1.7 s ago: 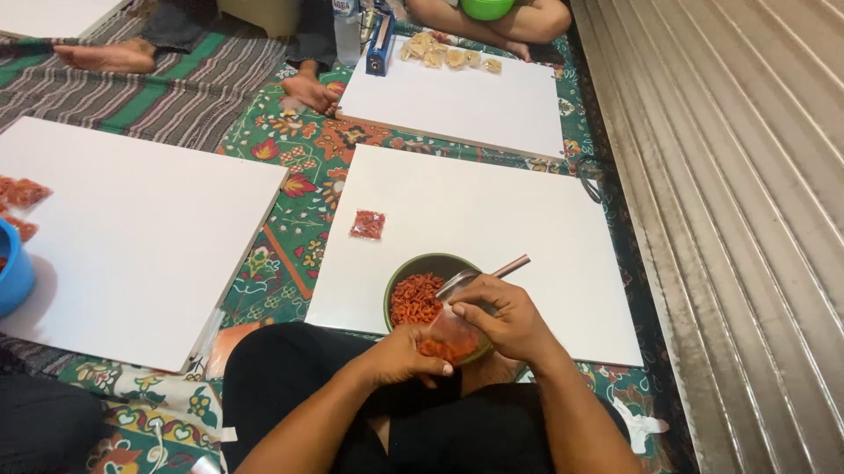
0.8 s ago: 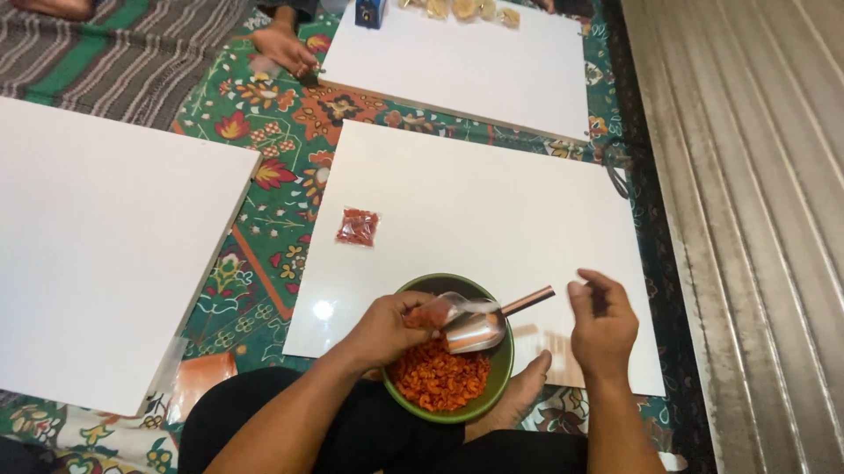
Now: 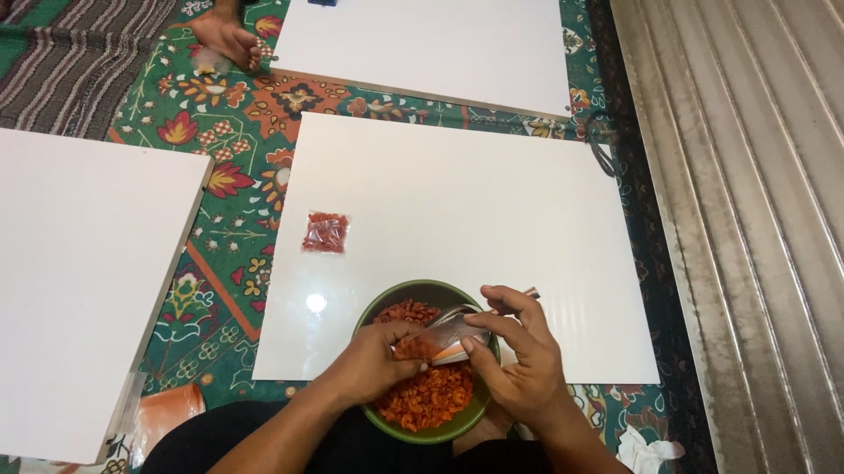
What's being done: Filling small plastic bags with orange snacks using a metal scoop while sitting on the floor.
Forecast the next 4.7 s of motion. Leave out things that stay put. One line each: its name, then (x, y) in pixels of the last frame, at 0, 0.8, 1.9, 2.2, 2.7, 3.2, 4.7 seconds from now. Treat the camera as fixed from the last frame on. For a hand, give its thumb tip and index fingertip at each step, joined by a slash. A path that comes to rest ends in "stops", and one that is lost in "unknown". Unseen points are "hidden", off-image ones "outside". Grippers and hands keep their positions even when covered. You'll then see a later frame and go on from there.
small clear plastic snack bag: (430, 341) (435, 342) (445, 350) (444, 356) (442, 372) (441, 365) (434, 352)
left hand: (416, 370)/(425, 344) (429, 384)/(435, 377) (422, 391)/(430, 375) (416, 398)/(429, 381) (413, 407)/(429, 385) (418, 405)/(434, 386) (417, 390)/(432, 372)
right hand: (467, 346)/(467, 323) (471, 345)/(464, 331) (491, 360)/(477, 372) (486, 356)/(473, 368) (476, 380)/(460, 365) (489, 355)/(473, 358) (473, 356)/(472, 336)

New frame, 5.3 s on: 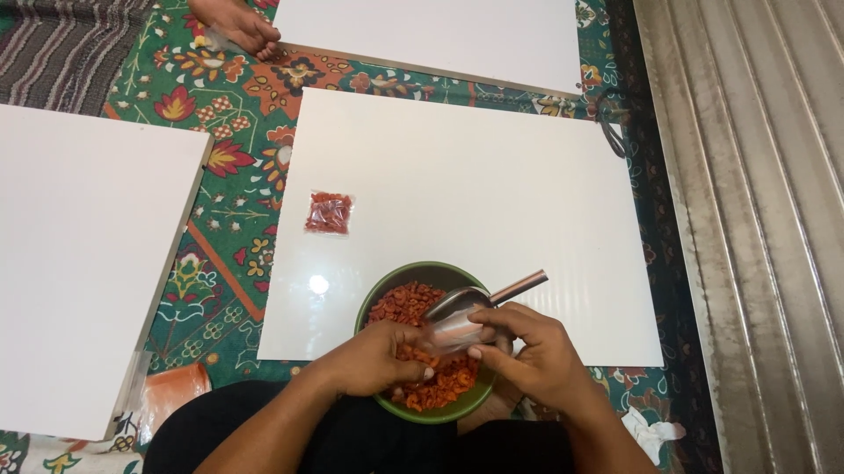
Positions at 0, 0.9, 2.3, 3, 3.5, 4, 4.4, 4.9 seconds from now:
small clear plastic snack bag: (444, 338) (442, 353) (439, 335) (442, 366) (445, 399) (447, 401) (449, 385) (449, 352)
left hand: (423, 378)/(436, 370) (424, 397)/(438, 385) (422, 376)/(436, 354) (426, 411)/(452, 373) (417, 410)/(461, 409) (434, 446)/(452, 416) (442, 436)/(455, 404) (434, 382)/(434, 353)
right hand: (476, 355)/(469, 320) (483, 351)/(469, 321) (483, 336)/(484, 315) (466, 363)/(459, 357) (472, 398)/(468, 390) (469, 421)/(460, 415) (491, 408)/(478, 404) (482, 383)/(479, 383)

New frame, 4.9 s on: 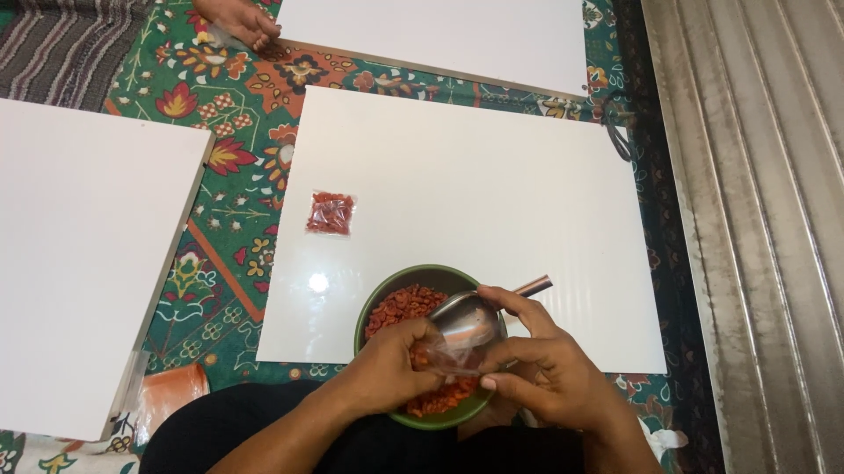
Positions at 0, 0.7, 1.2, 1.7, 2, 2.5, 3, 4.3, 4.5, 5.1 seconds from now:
metal scoop: (471, 316) (471, 316) (471, 316) (478, 318) (476, 316) (470, 298) (469, 296) (474, 337) (481, 332) (564, 305)
small clear plastic snack bag: (452, 353) (455, 359) (454, 341) (441, 328) (427, 308) (416, 294) (415, 292) (423, 301) (423, 303) (431, 319)
left hand: (436, 382)/(437, 353) (431, 375)/(428, 358) (428, 364)/(424, 347) (416, 351)/(413, 333) (409, 338)/(408, 319) (406, 323)/(398, 305) (405, 323)/(396, 307) (404, 325)/(398, 306) (405, 324)/(398, 308) (411, 335)/(405, 310)
right hand: (486, 385)/(483, 385) (490, 367)/(477, 352) (521, 351)/(518, 332) (548, 291)/(554, 271) (514, 288)/(513, 287) (493, 311)/(493, 291) (492, 308)/(489, 290) (501, 303)/(499, 306) (511, 295)/(507, 298) (631, 273)/(615, 277)

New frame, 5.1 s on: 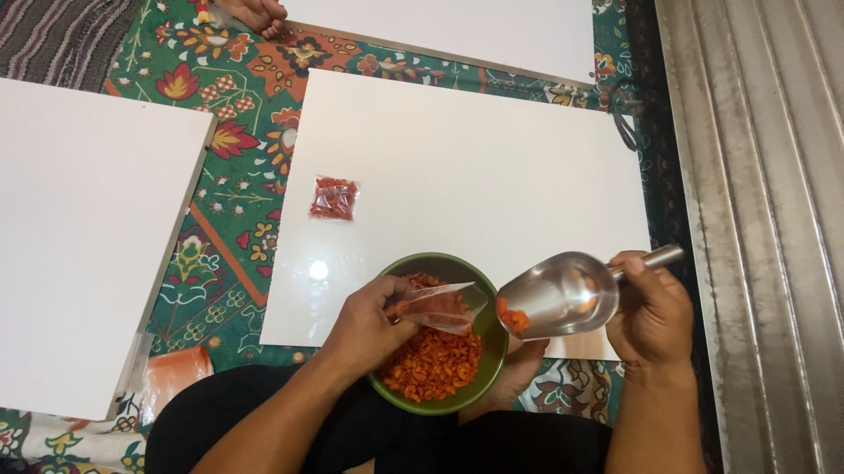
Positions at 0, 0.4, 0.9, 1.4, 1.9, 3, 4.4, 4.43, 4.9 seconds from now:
metal scoop: (570, 292) (556, 294) (579, 289) (466, 282) (494, 302) (477, 312) (560, 287) (556, 288) (576, 282)
small clear plastic snack bag: (435, 307) (435, 312) (440, 302) (420, 290) (430, 289) (431, 292) (441, 313) (441, 314) (446, 305)
left hand: (415, 322)/(409, 297) (415, 329)/(415, 305) (424, 327)/(422, 303) (423, 318)/(414, 294) (422, 316)/(413, 295) (424, 317)/(412, 296) (424, 336)/(424, 311) stops
right hand: (637, 262)/(621, 265) (634, 273)/(627, 268) (668, 277)/(655, 272) (479, 304)/(479, 286) (526, 294)/(522, 284) (505, 283)/(504, 276) (646, 267)/(637, 251) (642, 270)/(633, 253) (668, 272)/(664, 261)

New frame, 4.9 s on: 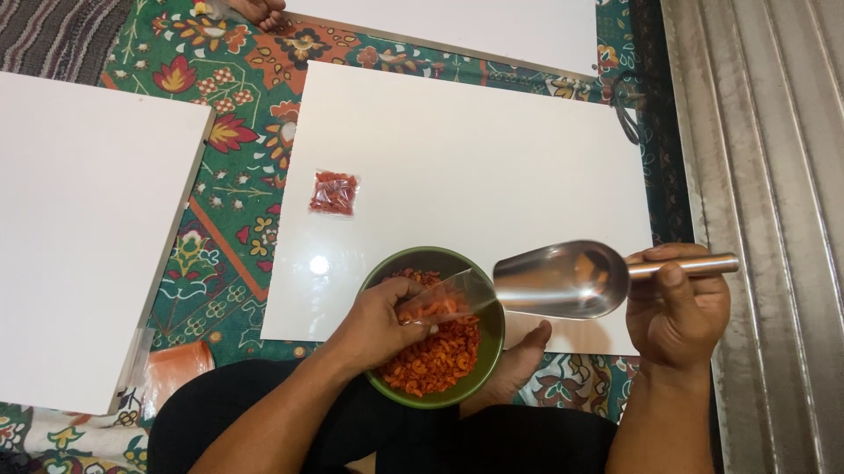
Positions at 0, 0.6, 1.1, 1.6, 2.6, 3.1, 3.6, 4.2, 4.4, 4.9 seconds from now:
metal scoop: (575, 278) (468, 280) (482, 295) (492, 299) (557, 281) (581, 268) (458, 275) (475, 308) (481, 305) (532, 292)
small clear plastic snack bag: (444, 300) (433, 277) (431, 277) (432, 278) (441, 306) (443, 293) (407, 260) (413, 262) (417, 263) (427, 274)
left hand: (425, 332)/(423, 304) (440, 328)/(433, 298) (440, 324)/(429, 295) (441, 327)/(432, 295) (427, 334)/(430, 307) (433, 326)/(433, 301) (430, 301)/(410, 272) (426, 301)/(410, 275) (428, 304)/(411, 275) (430, 313)/(420, 283)
right hand: (667, 269)/(664, 257) (485, 301)/(477, 281) (516, 283)/(511, 271) (537, 265)/(530, 263) (654, 283)/(647, 262) (673, 265)/(664, 256) (481, 292)/(480, 272) (512, 292)/(506, 278) (524, 278)/(517, 270) (592, 256)/(580, 251)

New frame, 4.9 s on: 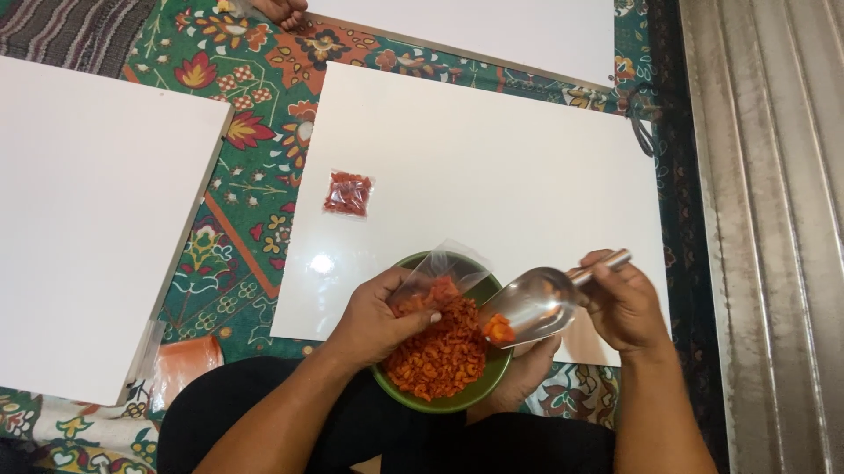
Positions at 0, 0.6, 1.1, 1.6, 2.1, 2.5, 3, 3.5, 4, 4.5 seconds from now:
metal scoop: (538, 302) (573, 295) (609, 282) (491, 292) (493, 312) (497, 309) (532, 301) (603, 286) (583, 277) (483, 307)
small clear plastic snack bag: (437, 280) (450, 314) (455, 303) (440, 285) (441, 285) (440, 284) (444, 291) (457, 305) (455, 301) (429, 281)
left hand: (438, 319)/(429, 289) (440, 343)/(448, 317) (444, 339)/(447, 311) (444, 328)/(437, 297) (444, 326)/(440, 298) (445, 326)/(440, 296) (448, 330)/(443, 300) (449, 341)/(450, 314) (449, 341)/(453, 305) (398, 286)/(443, 275)
right hand: (600, 268)/(588, 262) (675, 289)/(674, 268) (705, 279)/(696, 268) (519, 296)/(517, 278) (527, 292)/(522, 284) (543, 273)/(536, 269) (596, 266)/(584, 264) (715, 283)/(708, 266) (672, 271)/(667, 266) (520, 275)/(518, 269)

